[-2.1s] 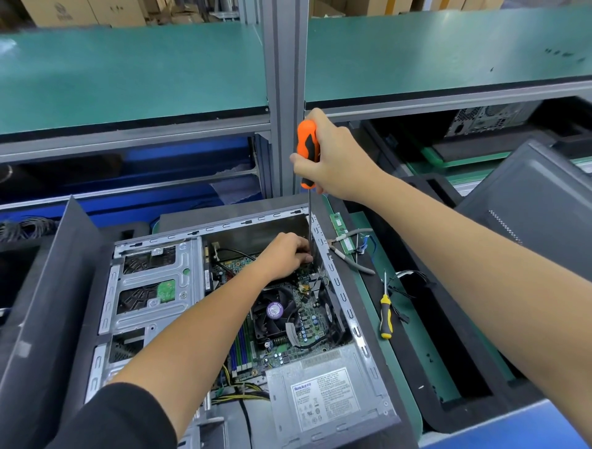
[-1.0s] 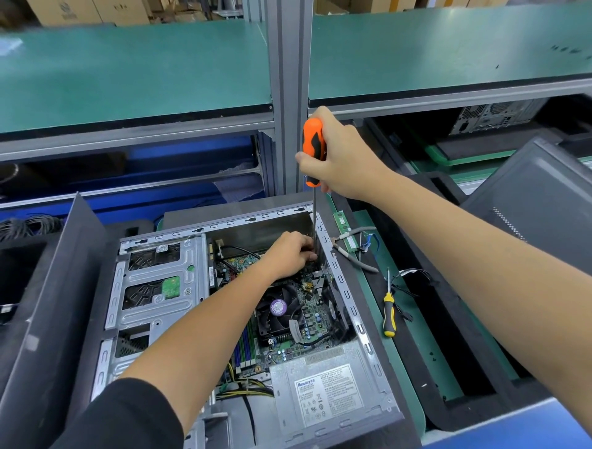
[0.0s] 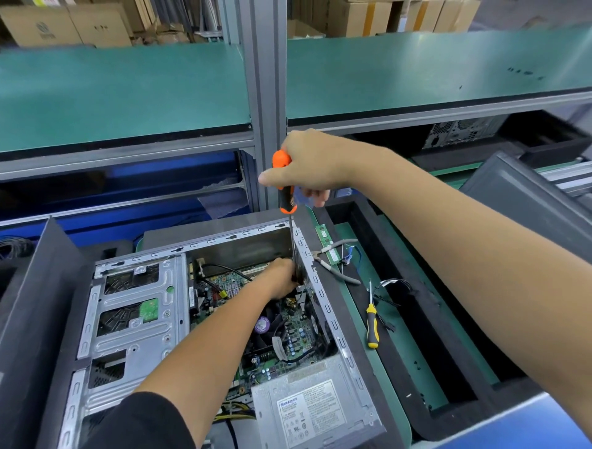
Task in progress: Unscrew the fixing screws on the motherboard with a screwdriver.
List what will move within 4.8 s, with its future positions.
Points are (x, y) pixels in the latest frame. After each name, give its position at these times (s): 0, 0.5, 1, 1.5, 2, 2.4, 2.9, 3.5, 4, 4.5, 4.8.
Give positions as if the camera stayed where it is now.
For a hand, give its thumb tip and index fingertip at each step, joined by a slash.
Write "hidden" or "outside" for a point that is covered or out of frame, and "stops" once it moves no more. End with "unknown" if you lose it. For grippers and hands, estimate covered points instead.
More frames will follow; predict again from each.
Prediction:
left hand: (296, 281)/(295, 271) (295, 281)/(295, 272) (298, 282)/(294, 278) (290, 253)/(288, 255) (293, 225)/(302, 235) (300, 226)/(285, 237) (309, 224)/(286, 235) (293, 224)/(303, 232) (305, 227)/(284, 234) (296, 224)/(307, 229) (302, 226)/(302, 233)
right hand: (263, 173)/(299, 175) (287, 181)/(303, 179) (280, 186)/(304, 182) (303, 191)/(285, 190) (255, 169)/(298, 175) (291, 185)/(283, 188) (279, 186)/(288, 184) (273, 180)/(286, 171) (280, 188)/(291, 181) (286, 183)/(280, 182) (258, 163)/(297, 169)

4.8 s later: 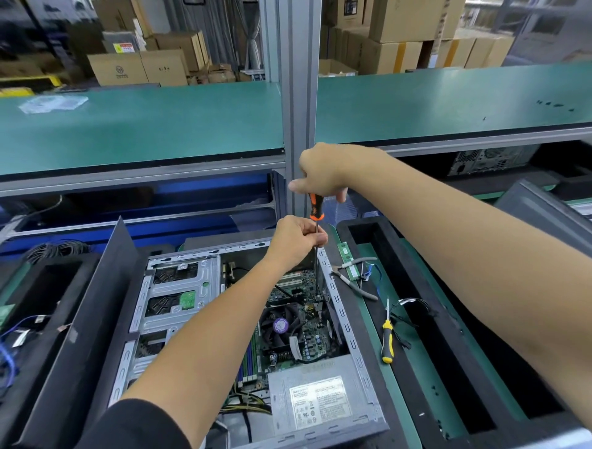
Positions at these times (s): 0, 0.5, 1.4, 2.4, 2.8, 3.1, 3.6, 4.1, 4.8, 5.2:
orange and black long screwdriver: (317, 210) (315, 210) (318, 214) (311, 213) (318, 214) (317, 212) (313, 213) (319, 204) (308, 189) (317, 170)
left hand: (322, 236)/(322, 242) (315, 236)/(324, 238) (327, 240)/(310, 246) (323, 240)/(311, 245) (318, 249)/(317, 250) (322, 247)/(311, 251) (321, 245)/(303, 250) (325, 261)/(314, 261) (300, 296)/(292, 283) (293, 279)/(295, 280)
right hand: (287, 179)/(319, 185) (314, 198)/(307, 196) (292, 191)/(320, 195) (308, 198)/(306, 203) (291, 195)/(302, 190) (292, 186)/(315, 182) (311, 206)/(304, 187) (306, 182)/(320, 174) (299, 164)/(309, 156) (307, 138)/(320, 126)

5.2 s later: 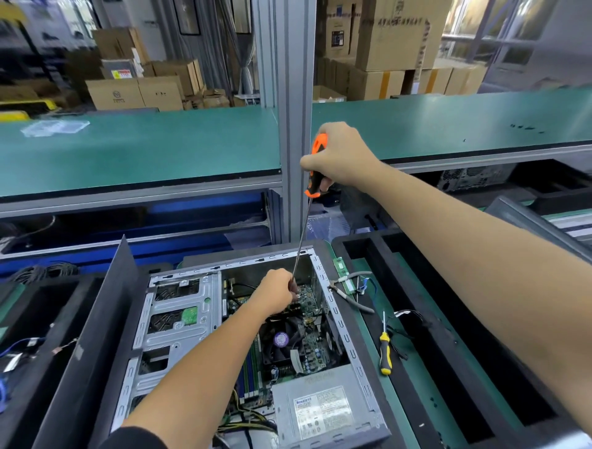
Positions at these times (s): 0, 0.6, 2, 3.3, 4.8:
orange and black long screwdriver: (314, 189) (400, 152) (456, 172) (286, 228) (304, 281)
left hand: (292, 293)/(294, 294) (368, 290)/(372, 287) (422, 310)/(425, 316) (306, 343)/(302, 323) (306, 340)/(313, 346)
right hand: (305, 161)/(317, 150) (399, 114)/(425, 120) (466, 133)/(507, 137) (268, 207)/(283, 201) (281, 267)/(294, 264)

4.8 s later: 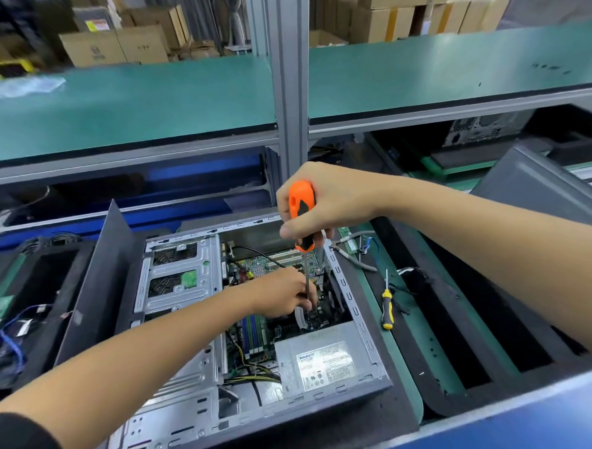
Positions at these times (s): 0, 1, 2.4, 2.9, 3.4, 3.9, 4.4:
orange and black long screwdriver: (304, 240) (292, 253) (325, 247) (326, 249) (326, 251) (322, 252) (328, 252)
left hand: (308, 299)/(315, 305) (310, 303)/(318, 309) (324, 303)/(322, 306) (327, 307)/(319, 310) (331, 309)/(321, 312) (336, 311)/(334, 314) (330, 312)/(327, 318)
right hand: (278, 225)/(292, 221) (278, 242)/(298, 233) (317, 237)/(322, 239) (322, 239)/(326, 240) (322, 243)/(325, 245) (317, 250)/(317, 255) (312, 240)/(325, 238)

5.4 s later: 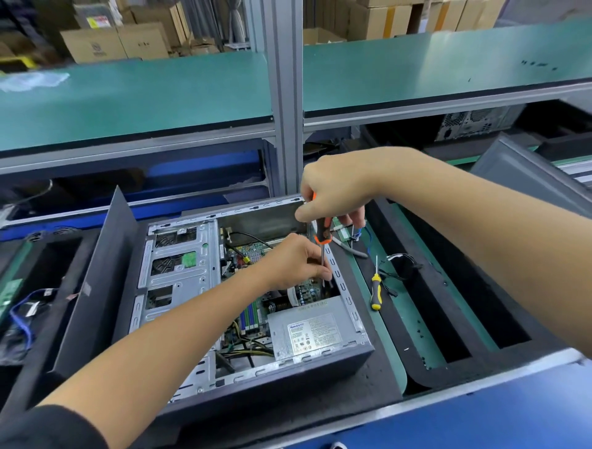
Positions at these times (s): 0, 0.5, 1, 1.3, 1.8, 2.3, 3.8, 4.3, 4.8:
left hand: (330, 272)/(332, 273) (337, 275)/(331, 277) (336, 276)/(326, 279) (328, 235)/(341, 223) (341, 247)/(342, 223) (331, 242)/(345, 233) (341, 239)/(345, 215) (333, 243)/(333, 224) (333, 240)/(344, 228)
right hand: (303, 209)/(328, 213) (289, 221)/(326, 214) (314, 235)/(331, 218) (340, 209)/(326, 219) (283, 217)/(340, 213) (330, 224)/(324, 224) (292, 214)/(332, 211) (279, 219)/(306, 206) (334, 214)/(320, 209)

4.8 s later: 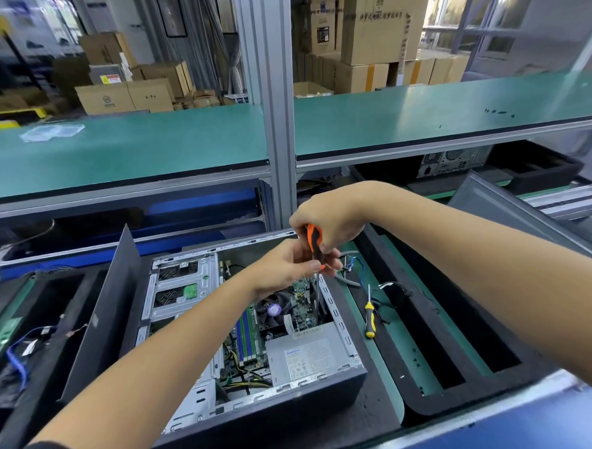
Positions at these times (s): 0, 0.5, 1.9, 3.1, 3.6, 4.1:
orange and black long screwdriver: (317, 256) (308, 254) (307, 245) (315, 251) (299, 217) (303, 184)
left hand: (323, 267)/(333, 257) (332, 267)/(320, 254) (329, 264)/(326, 242) (320, 291)/(319, 295) (306, 261)/(308, 267) (296, 251)/(299, 256)
right hand: (323, 244)/(311, 240) (287, 239)/(310, 235) (283, 235)/(310, 225) (293, 238)/(301, 220) (278, 197)/(301, 189) (287, 149)/(308, 150)

